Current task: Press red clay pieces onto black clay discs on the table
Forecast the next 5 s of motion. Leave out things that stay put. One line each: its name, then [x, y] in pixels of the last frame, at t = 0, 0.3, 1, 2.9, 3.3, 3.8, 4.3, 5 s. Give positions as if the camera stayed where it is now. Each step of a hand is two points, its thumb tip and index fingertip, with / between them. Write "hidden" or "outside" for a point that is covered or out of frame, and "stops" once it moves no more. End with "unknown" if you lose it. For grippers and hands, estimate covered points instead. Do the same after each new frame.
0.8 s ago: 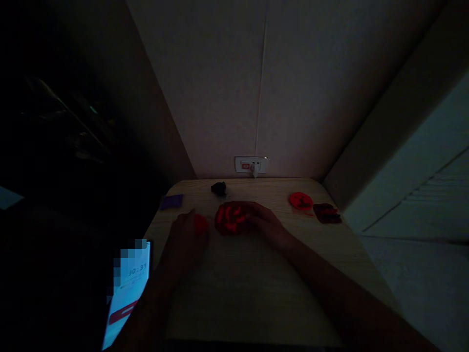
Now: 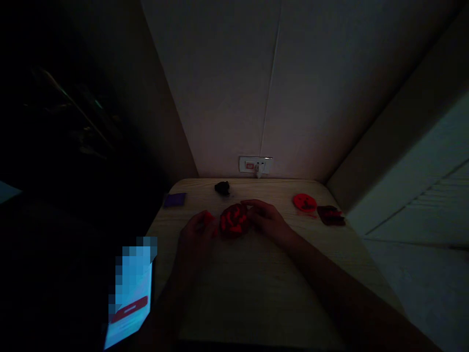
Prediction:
smooth red clay lump: [205, 220] [196, 219] [229, 222] hidden [205, 208] [209, 206] stops
left hand: [216, 218]/[211, 214] [208, 215]/[199, 209] [245, 226]/[234, 206] unknown
right hand: [245, 214]/[240, 205] [240, 221]/[236, 207] [240, 223]/[238, 222] [264, 199]/[263, 204] [259, 204]/[258, 208] stops

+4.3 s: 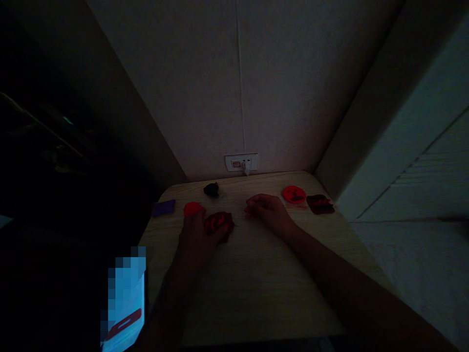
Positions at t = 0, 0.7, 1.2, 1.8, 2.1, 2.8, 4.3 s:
dark clay disc with red pieces: [220, 226] [221, 225] [238, 211] [238, 213] [239, 218] [239, 223] [238, 217]
left hand: [224, 225]/[208, 211] [216, 219]/[214, 211] [237, 206]/[236, 198] [238, 209]/[241, 205] [241, 210]/[238, 208] [238, 209]/[233, 203] [229, 202]/[225, 199]
right hand: [247, 202]/[248, 206] [245, 205]/[246, 208] [244, 205]/[244, 205] [241, 210]/[245, 210] [240, 212]/[246, 212] [240, 211]/[246, 207] [242, 208]/[244, 210]

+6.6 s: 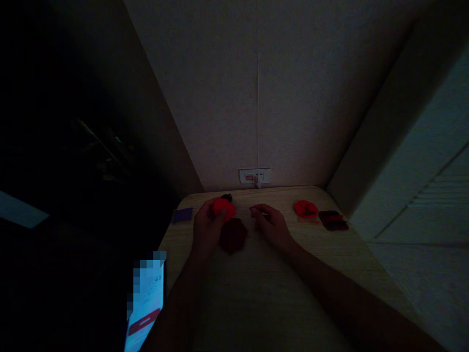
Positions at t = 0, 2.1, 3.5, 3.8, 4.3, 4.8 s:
dark clay disc with red pieces: [233, 236] [233, 236] [235, 218] [249, 224] [249, 227] [250, 232]
smooth red clay lump: [224, 208] [209, 211] hidden [209, 220] stops
left hand: [225, 208]/[221, 201] [208, 207]/[205, 202] [232, 206]/[229, 207] [249, 221]/[248, 214] [250, 219]/[253, 215] [248, 215]/[254, 216]
right hand: [252, 210]/[250, 213] [257, 206]/[257, 210] [258, 206]/[260, 208] [257, 213]/[252, 212] [253, 218]/[248, 218] [252, 216]/[251, 217]

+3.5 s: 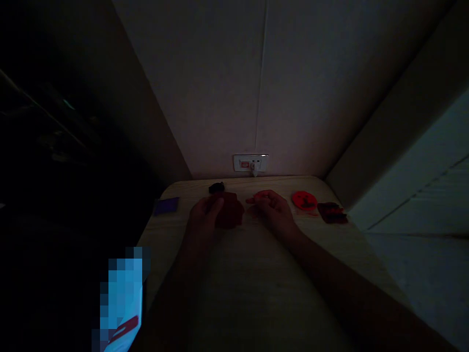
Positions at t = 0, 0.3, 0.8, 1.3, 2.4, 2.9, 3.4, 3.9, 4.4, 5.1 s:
dark clay disc with red pieces: [228, 210] [244, 217] [244, 222] [244, 227] [242, 228] [244, 226] [246, 228] [246, 228] [239, 222] [220, 229]
left hand: [225, 197]/[222, 197] [244, 214]/[243, 205] [246, 212]/[249, 207] [243, 207]/[249, 208] [240, 207]/[245, 210] [243, 207]/[249, 206] [243, 207]/[248, 208] [244, 207]/[248, 207] [236, 202]/[240, 203] [206, 211]/[198, 206]
right hand: [255, 197]/[256, 199] [254, 205]/[249, 204] [249, 211]/[243, 210] [248, 208]/[247, 209] [246, 213]/[240, 209] [248, 209]/[246, 210] [244, 209]/[242, 209] [245, 207]/[242, 208] [246, 208]/[244, 208] [231, 217]/[233, 213]

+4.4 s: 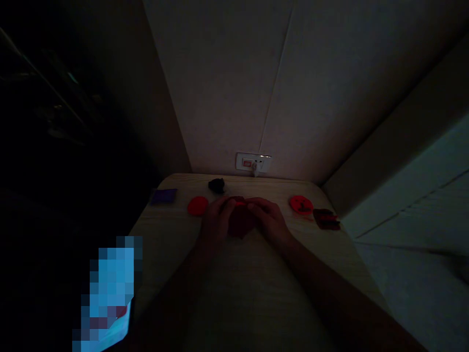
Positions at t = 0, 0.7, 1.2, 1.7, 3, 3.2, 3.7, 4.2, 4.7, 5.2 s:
dark clay disc with red pieces: [240, 218] [220, 223] [221, 219] [229, 228] [229, 228] [229, 228] [229, 228] [229, 228] [232, 218] [232, 219]
smooth red clay lump: [197, 205] [198, 203] [202, 194] [232, 207] [231, 211] [231, 211] [224, 208] [194, 200] stops
left hand: [237, 199]/[240, 201] [204, 206]/[196, 200] [209, 188]/[205, 186] [240, 204]/[236, 199] [242, 204]/[239, 207] [242, 204]/[239, 207] [233, 201]/[229, 202] [199, 198]/[189, 192] [242, 209]/[241, 207] [242, 208]/[242, 208]
right hand: [246, 206]/[244, 206] [230, 214]/[232, 210] [231, 214]/[230, 207] [246, 203]/[241, 201] [242, 208]/[242, 208] [241, 209]/[241, 210] [252, 199]/[251, 202] [242, 207]/[241, 207] [243, 207]/[243, 208] [242, 209]/[239, 207]

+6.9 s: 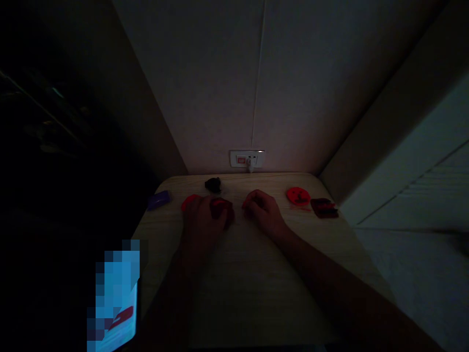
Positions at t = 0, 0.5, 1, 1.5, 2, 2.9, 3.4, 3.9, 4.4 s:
dark clay disc with red pieces: [222, 212] [220, 212] [229, 209] [230, 212] [228, 213] [233, 217] [234, 218] [235, 215] [240, 214]
left hand: [223, 209]/[217, 198] [224, 205]/[216, 198] [229, 200]/[227, 194] [235, 201]/[234, 195] [235, 200]/[232, 197] [238, 201]/[236, 198] [237, 201]/[235, 198] [234, 200]/[235, 197] [238, 203]/[239, 194]
right hand: [246, 204]/[247, 204] [248, 199]/[250, 201] [242, 201]/[242, 199] [243, 206]/[235, 203] [240, 210]/[236, 208] [237, 206]/[236, 206] [240, 202]/[238, 206] [238, 204]/[238, 203] [240, 201]/[241, 201]

